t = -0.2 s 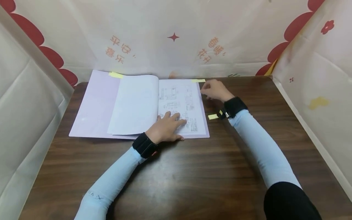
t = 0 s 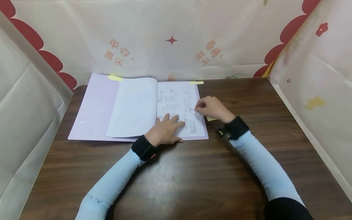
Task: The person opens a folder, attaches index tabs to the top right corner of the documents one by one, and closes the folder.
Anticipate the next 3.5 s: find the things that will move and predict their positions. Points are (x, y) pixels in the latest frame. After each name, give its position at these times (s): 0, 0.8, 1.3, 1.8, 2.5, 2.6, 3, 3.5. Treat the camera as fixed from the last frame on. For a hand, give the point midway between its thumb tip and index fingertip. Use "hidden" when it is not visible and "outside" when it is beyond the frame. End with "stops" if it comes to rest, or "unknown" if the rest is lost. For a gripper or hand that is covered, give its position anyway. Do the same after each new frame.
lavender folder with documents: (141, 109) (141, 109) (142, 110) (144, 105) (174, 102) (174, 99) (179, 101) (177, 105)
left hand: (189, 132) (164, 119) (88, 113) (94, 91) (170, 111) (173, 114) (179, 125) (175, 130)
right hand: (202, 109) (203, 122) (203, 122) (203, 122) (214, 112) (221, 107) (234, 96) (225, 99)

